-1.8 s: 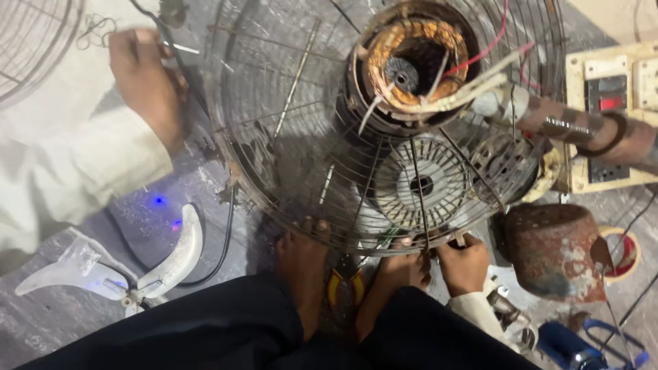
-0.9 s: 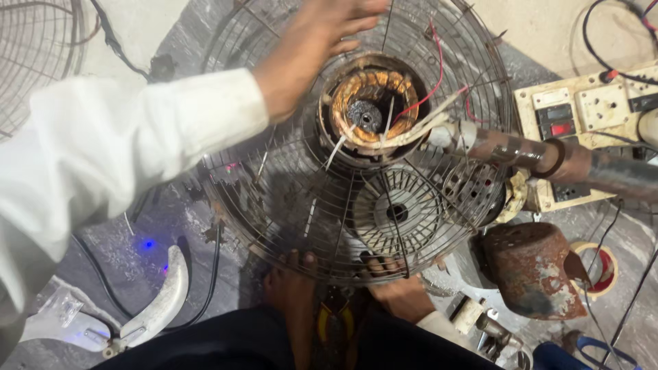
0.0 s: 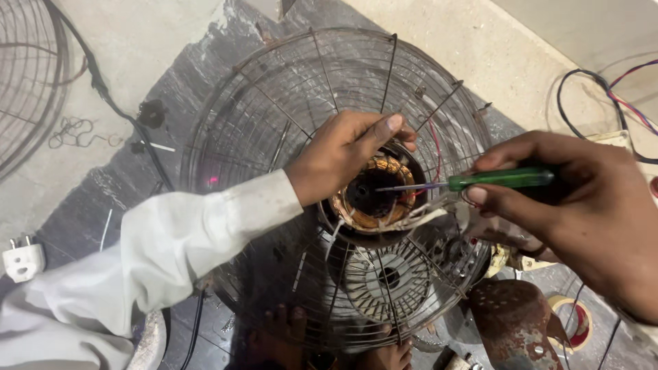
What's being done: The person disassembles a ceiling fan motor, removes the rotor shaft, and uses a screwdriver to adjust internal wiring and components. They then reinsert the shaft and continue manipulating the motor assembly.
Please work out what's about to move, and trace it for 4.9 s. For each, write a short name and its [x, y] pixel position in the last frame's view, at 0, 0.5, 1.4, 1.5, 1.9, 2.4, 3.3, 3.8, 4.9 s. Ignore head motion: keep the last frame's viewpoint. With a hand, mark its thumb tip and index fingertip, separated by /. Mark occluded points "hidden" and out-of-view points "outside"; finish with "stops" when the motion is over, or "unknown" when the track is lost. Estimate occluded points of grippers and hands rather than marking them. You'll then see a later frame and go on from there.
green-handled screwdriver: [473, 182] [414, 169] [410, 166] [410, 165] [413, 166] [416, 178] stops
left hand: [401, 120]/[411, 139] [395, 106]/[409, 138] [401, 99]/[384, 157] [401, 99]/[392, 158] [405, 104]/[392, 156] [401, 96]/[414, 132] [401, 99]/[413, 138] [399, 93]/[416, 135] [398, 96]/[416, 132]
right hand: [487, 199]/[489, 177] [433, 190]/[424, 163] [412, 185]/[398, 159] [414, 181]/[403, 159] [414, 178]/[409, 169] [423, 195]/[420, 174] [430, 197]/[425, 178] [428, 199]/[421, 183] [428, 212]/[422, 191]

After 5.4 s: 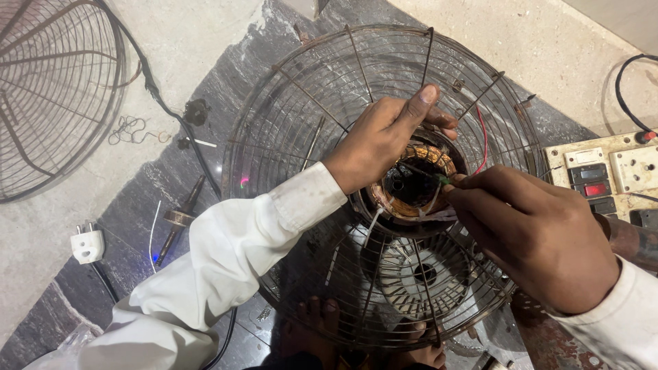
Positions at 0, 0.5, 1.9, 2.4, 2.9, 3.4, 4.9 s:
green-handled screwdriver: [446, 180] [445, 183] [444, 185] [447, 188] [451, 190] [471, 198] [608, 178]
left hand: [431, 93]/[449, 131] [430, 94]/[449, 132] [428, 90]/[450, 130] [429, 91]/[451, 128] [427, 88]/[448, 128] [429, 89]/[448, 130] [222, 160]/[220, 155]
right hand: [459, 221]/[451, 195] [457, 224]/[451, 196] [459, 213]/[457, 197] [467, 217]/[462, 195] [470, 214]/[463, 195] [504, 235]/[491, 205] [655, 214]/[657, 192]

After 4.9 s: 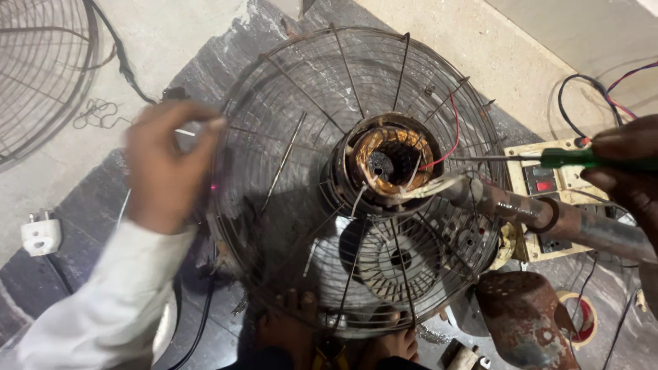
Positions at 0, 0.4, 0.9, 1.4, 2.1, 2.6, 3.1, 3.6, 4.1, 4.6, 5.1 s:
green-handled screwdriver: [557, 157] [439, 159] [409, 156] [413, 157] [411, 163] [423, 158] [418, 161] stops
metal rotor with shaft: hidden [156, 210] [151, 213] [144, 211] [143, 211] [143, 212] stops
left hand: [220, 126]/[216, 122] [143, 185]/[136, 183] [141, 191]/[137, 188] [133, 190]/[127, 188] [132, 192]/[126, 189] [132, 192]/[125, 190] stops
right hand: [593, 185]/[594, 167] [469, 173]/[451, 145] [433, 169]/[420, 144] [435, 170]/[425, 143] [437, 178]/[423, 149] [450, 170]/[431, 148] [438, 171]/[426, 151] [437, 168]/[424, 149] [442, 172]/[426, 152] [443, 172]/[425, 150] [433, 176]/[423, 151]

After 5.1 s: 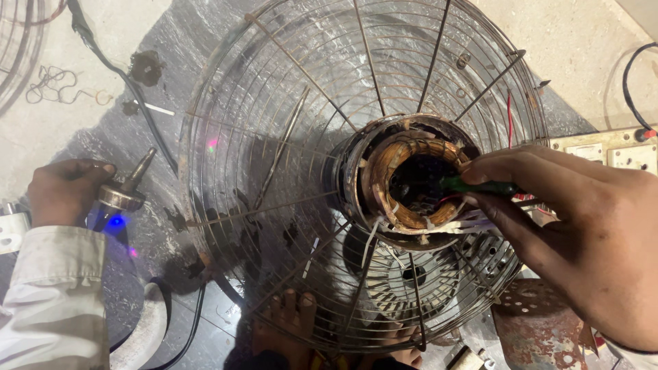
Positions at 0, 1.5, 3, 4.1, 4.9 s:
right hand: [481, 207]/[471, 171] [501, 207]/[489, 177] [501, 202]/[489, 173] [502, 213]/[492, 181] [494, 212]/[480, 185]

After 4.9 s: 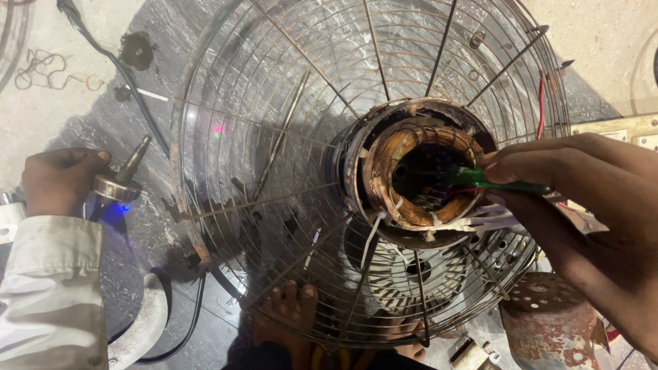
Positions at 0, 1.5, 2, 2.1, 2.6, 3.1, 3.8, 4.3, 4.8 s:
green-handled screwdriver: [473, 177] [454, 180] [449, 181] [459, 182] [657, 201] [508, 304] [456, 340] hidden hidden
metal rotor with shaft: [117, 186] [117, 188] [117, 187] [117, 187] [112, 191] [105, 196] [111, 172] [68, 220] [370, 325]
left hand: [103, 157]/[93, 159] [101, 157]/[95, 160] [101, 156]/[95, 158] [101, 157]/[94, 159] [114, 119]/[109, 117] [89, 160]/[81, 161] [90, 162]/[81, 163] outside/[46, 227] [313, 347]/[335, 320]
right hand: [508, 202]/[493, 172] [484, 201]/[471, 171] [470, 195]/[459, 167] [485, 200]/[479, 166] [545, 250]/[532, 223] [443, 360]/[448, 355] [468, 342]/[467, 339] outside/[316, 295] [352, 339]/[375, 241]

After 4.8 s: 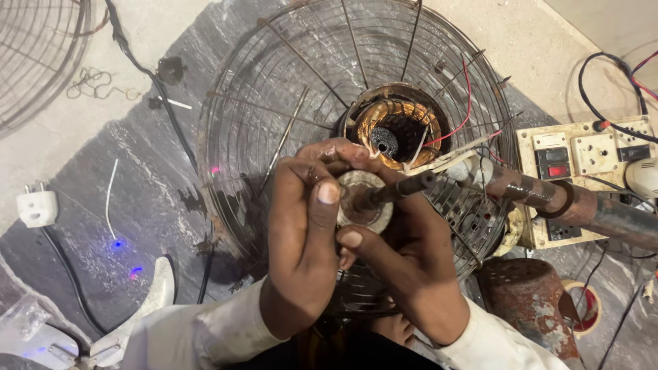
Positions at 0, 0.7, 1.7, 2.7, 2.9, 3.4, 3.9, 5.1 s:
metal rotor with shaft: [362, 201] [383, 240] [396, 242] [421, 239] [404, 229] [414, 208] [529, 146] [525, 111]
left hand: [327, 174]/[339, 174] [350, 180]/[356, 176] [354, 191]/[365, 168] [403, 227]/[420, 202] [382, 203]/[402, 183] [396, 185]/[405, 158] [407, 128]/[412, 89] [442, 116]/[454, 68]
right hand: [351, 235]/[363, 168] [356, 266]/[379, 213] [371, 272]/[395, 207] [396, 282]/[418, 200] [405, 260]/[411, 191] [409, 241]/[404, 196] [510, 179]/[514, 139] [528, 151]/[516, 85]

